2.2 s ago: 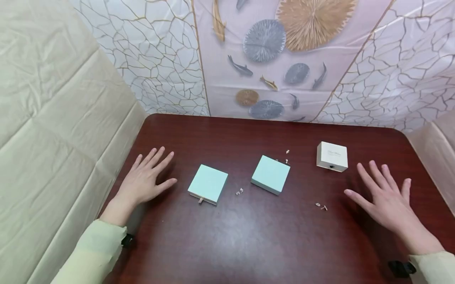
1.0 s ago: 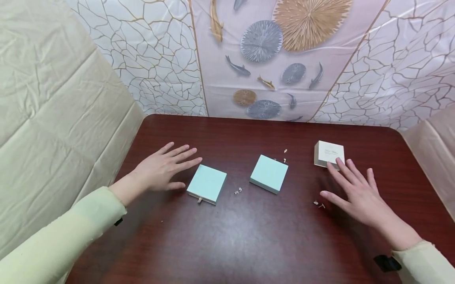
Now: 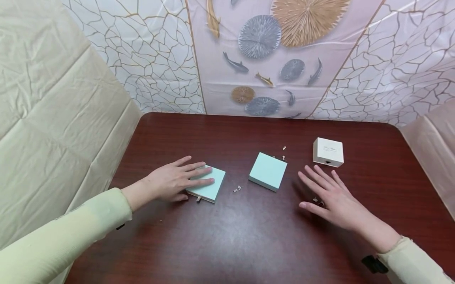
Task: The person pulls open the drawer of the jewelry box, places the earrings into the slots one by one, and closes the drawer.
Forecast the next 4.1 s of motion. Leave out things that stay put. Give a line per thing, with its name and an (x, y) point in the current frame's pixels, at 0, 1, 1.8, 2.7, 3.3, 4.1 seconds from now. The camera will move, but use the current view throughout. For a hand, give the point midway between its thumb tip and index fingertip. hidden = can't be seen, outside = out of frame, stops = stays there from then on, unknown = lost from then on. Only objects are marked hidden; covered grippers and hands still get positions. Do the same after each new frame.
mint green drawer jewelry box: (206, 182) (207, 182) (209, 178) (211, 175) stops
left hand: (205, 189) (205, 183) (210, 186) (214, 184) (214, 184) (220, 186)
right hand: (303, 189) (295, 190) (284, 185) (271, 181) (269, 182) (263, 182)

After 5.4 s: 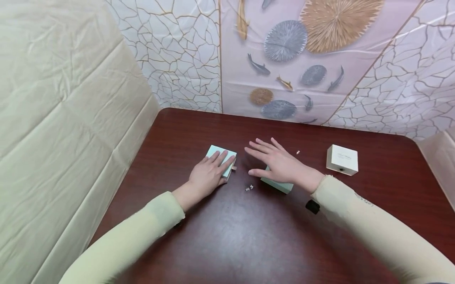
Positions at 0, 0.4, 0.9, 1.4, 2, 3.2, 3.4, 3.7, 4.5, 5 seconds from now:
right hand: (252, 160) (249, 155) (246, 156) (242, 157) (242, 155) (239, 156) (239, 157) (238, 157) (239, 157) (243, 158)

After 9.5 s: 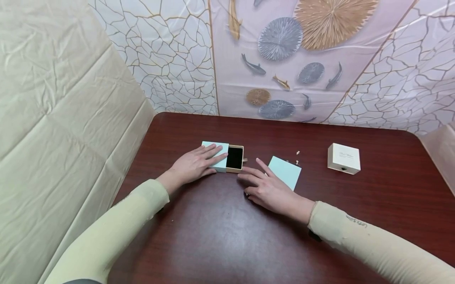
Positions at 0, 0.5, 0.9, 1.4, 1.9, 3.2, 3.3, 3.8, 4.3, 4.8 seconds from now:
small silver stud earring: (247, 194) (247, 195) (247, 195) (247, 195) (247, 190) (239, 161) (238, 160) (238, 160) (236, 156) (235, 155)
right hand: (252, 194) (254, 193) (253, 194) (252, 194) (253, 190) (245, 161) (245, 160) (243, 159) (242, 155) (241, 154)

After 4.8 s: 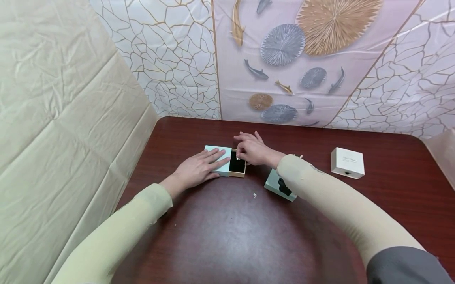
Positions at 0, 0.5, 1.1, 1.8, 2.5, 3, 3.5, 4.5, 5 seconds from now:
right hand: (244, 157) (243, 157) (242, 157) (243, 156) (242, 156) (242, 157) (243, 155) (246, 156) (252, 163)

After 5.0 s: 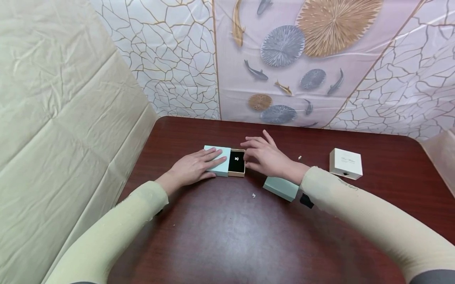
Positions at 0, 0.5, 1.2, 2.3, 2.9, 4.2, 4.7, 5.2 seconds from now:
small silver stud earring: (254, 195) (254, 195) (254, 195) (254, 195) (253, 195) (252, 193) (250, 184) (244, 169)
right hand: (251, 163) (255, 178) (259, 191) (260, 195) (258, 193) (258, 192) (256, 182) (250, 169)

